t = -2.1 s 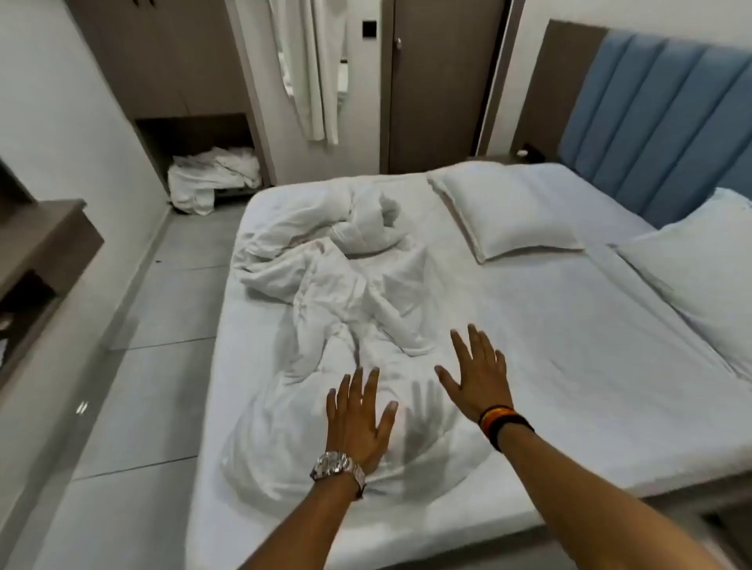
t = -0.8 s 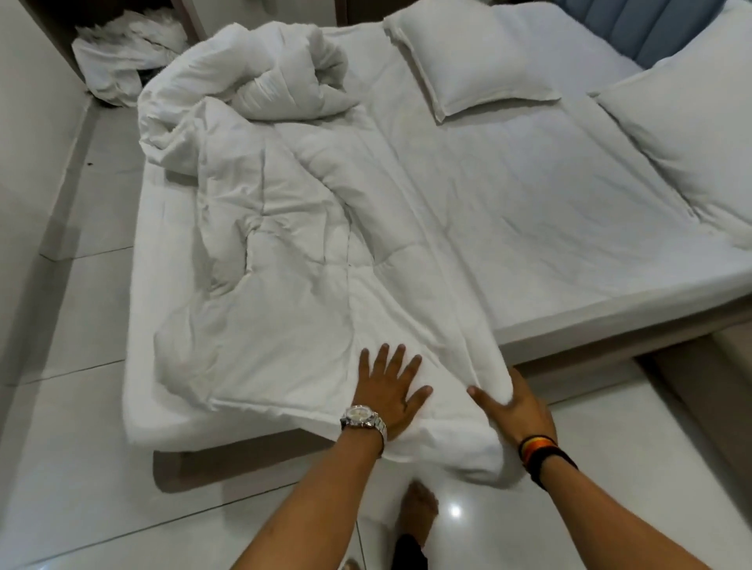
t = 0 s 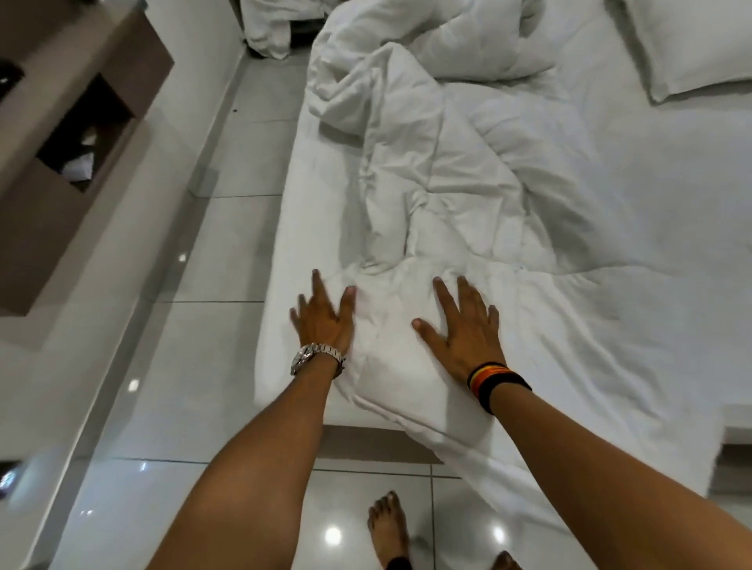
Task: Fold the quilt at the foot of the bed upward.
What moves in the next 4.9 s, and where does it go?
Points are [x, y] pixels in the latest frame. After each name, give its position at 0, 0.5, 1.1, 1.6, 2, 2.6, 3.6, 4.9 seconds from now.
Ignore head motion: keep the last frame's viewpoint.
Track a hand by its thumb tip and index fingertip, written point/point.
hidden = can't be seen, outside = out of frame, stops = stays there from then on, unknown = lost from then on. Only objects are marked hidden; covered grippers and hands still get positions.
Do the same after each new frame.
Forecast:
white quilt: [482, 206] [439, 205] [430, 194] [435, 192] [492, 208] [528, 213] [422, 187] [372, 102]
left hand: [350, 289]/[316, 271] [305, 340]/[274, 311] [281, 383]/[236, 376] [311, 363]/[275, 347] [516, 370]/[486, 333] [627, 428]/[592, 379] [314, 236]/[303, 216] [308, 80]/[307, 45]
right hand: [419, 318]/[441, 278] [376, 347]/[397, 299] [381, 375]/[394, 332] [408, 363]/[421, 324] [638, 385]/[681, 360] [696, 438]/[740, 416] [345, 299]/[373, 279] [324, 141]/[352, 135]

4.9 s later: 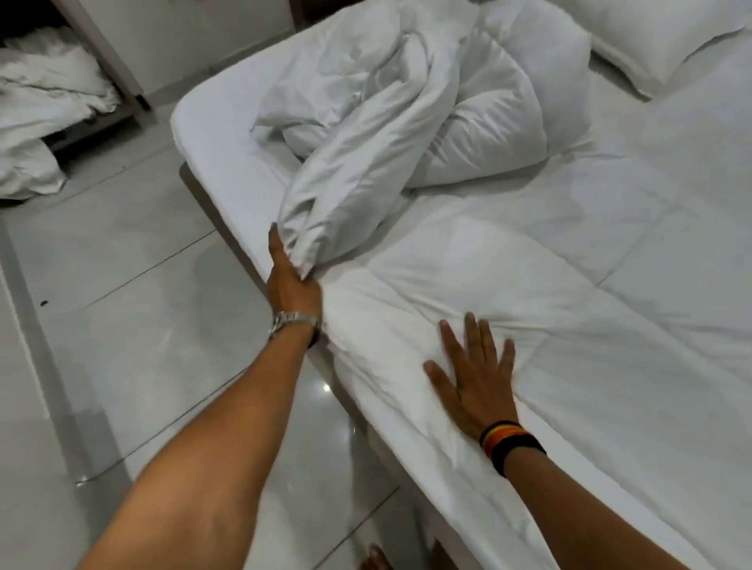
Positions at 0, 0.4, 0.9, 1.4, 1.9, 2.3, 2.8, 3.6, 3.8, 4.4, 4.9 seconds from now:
white quilt: [505, 282] [460, 208] [435, 167] [372, 113] [393, 149] [330, 75] [337, 85] [422, 145] [415, 130] [375, 148] [308, 99]
left hand: [303, 273]/[273, 227] [399, 207]/[318, 131] [250, 114]/[218, 101] outside [321, 59]/[272, 79] outside [262, 43]/[258, 21] [451, 40]/[461, 19] [424, 11]/outside [309, 3]/outside outside
right hand: [432, 363]/[449, 322] [419, 205]/[443, 176] [422, 124]/[437, 104] [341, 57]/[364, 39] [310, 98]/[343, 74] [261, 68]/[289, 56] [269, 81]/[288, 78] [377, 116]/[405, 111] [368, 94]/[397, 92] [292, 113]/[328, 115] [234, 74]/[274, 76]

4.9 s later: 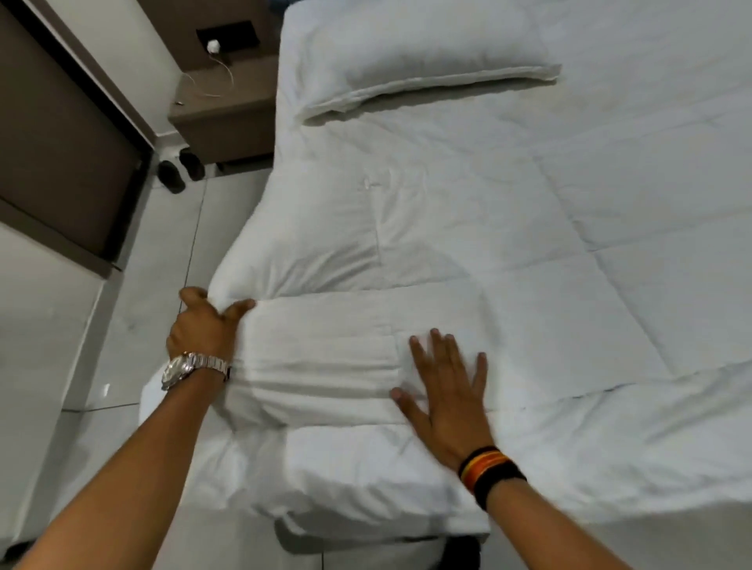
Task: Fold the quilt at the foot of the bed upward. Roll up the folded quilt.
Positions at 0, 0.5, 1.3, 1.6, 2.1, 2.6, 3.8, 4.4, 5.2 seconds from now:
white quilt: [517, 317] [478, 328] [356, 229] [369, 249] [364, 250] [382, 266] [360, 290] [302, 215] [523, 217]
left hand: [254, 299]/[204, 303] [188, 268]/[174, 262] [263, 168]/[280, 143] [236, 203]/[254, 188] [255, 209]/[258, 184] [276, 368]/[312, 345] [261, 261]/[262, 223] [214, 212]/[234, 207] [431, 124]/[440, 128]
right hand: [398, 389]/[419, 339] [293, 381]/[334, 341] [261, 239]/[302, 224] [240, 275]/[287, 270] [229, 283]/[275, 284] [270, 470]/[284, 556] [222, 462]/[261, 519] [168, 406]/[195, 453] [611, 452]/[594, 460]

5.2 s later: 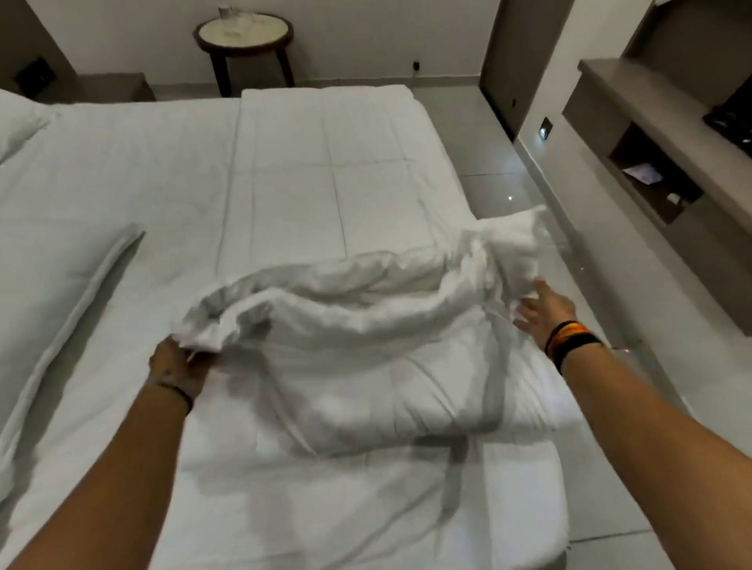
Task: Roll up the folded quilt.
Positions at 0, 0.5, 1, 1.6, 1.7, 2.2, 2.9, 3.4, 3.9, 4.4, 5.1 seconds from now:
white quilt: [364, 282] [355, 288] [361, 295] [329, 537] outside [335, 346] [340, 307] [340, 319] [338, 386] outside [324, 361]
left hand: [199, 338]/[197, 333] [318, 448]/[290, 397] [303, 393]/[301, 362] outside outside [225, 349]/[200, 327] [274, 386]/[248, 359] [316, 411]/[267, 362] [294, 511]/[265, 469] outside/[189, 560] [316, 354]/[293, 322]
right hand: [526, 276]/[519, 288] [427, 426]/[464, 382] [420, 402]/[442, 352] outside outside [386, 337]/[427, 313] [406, 368]/[422, 336] [378, 399]/[411, 339] [396, 521]/[411, 444] outside/[457, 549] [383, 360]/[402, 315]

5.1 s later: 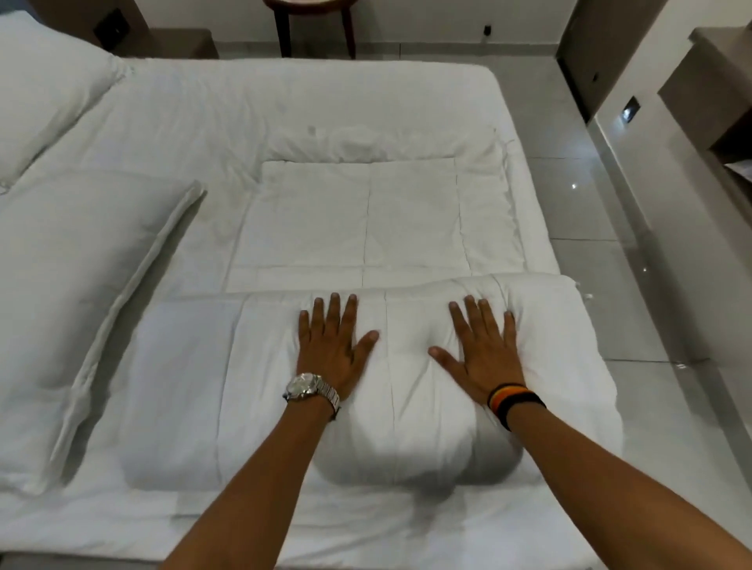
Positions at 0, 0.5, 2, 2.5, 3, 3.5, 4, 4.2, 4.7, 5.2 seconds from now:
white quilt: [376, 341] [363, 373] [346, 409] [354, 336] [349, 353] [360, 272] [372, 256] [373, 251] [365, 260] [365, 273]
left hand: [370, 333]/[348, 298] [362, 497]/[312, 428] [334, 448]/[301, 380] [352, 321]/[338, 285] [329, 445]/[313, 394] [339, 234]/[329, 207] [347, 254]/[330, 226] [341, 235]/[327, 212] [310, 237]/[286, 209] [313, 259]/[284, 222]
right hand: [436, 348]/[459, 303] [397, 489]/[452, 418] [378, 320]/[426, 323] [399, 314]/[430, 283] [394, 409]/[434, 369] [392, 270]/[415, 236] [384, 197]/[404, 174] [368, 217]/[384, 190] [374, 236]/[391, 201] [419, 259]/[443, 222]

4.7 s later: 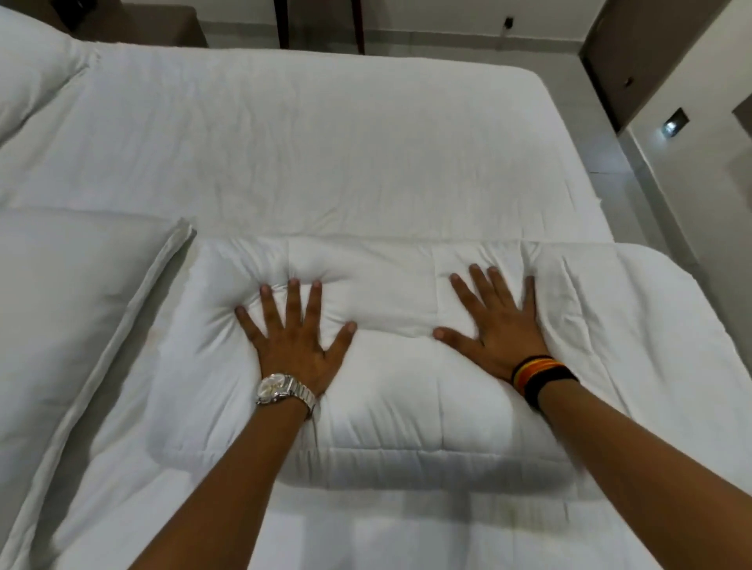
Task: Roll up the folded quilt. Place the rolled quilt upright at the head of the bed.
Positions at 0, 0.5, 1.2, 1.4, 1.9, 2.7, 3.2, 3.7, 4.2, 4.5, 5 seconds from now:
white quilt: [429, 364] [430, 383] [447, 394] [422, 380] [439, 416] outside outside outside outside outside outside
left hand: [349, 328]/[313, 284] [355, 360]/[312, 304] [367, 406]/[297, 411] [366, 401]/[289, 422] [363, 444]/[287, 491] unknown
right hand: [442, 329]/[460, 274] [507, 366]/[534, 307] [385, 286]/[404, 270] [381, 285]/[407, 268] [390, 306]/[412, 294] outside outside outside outside outside outside

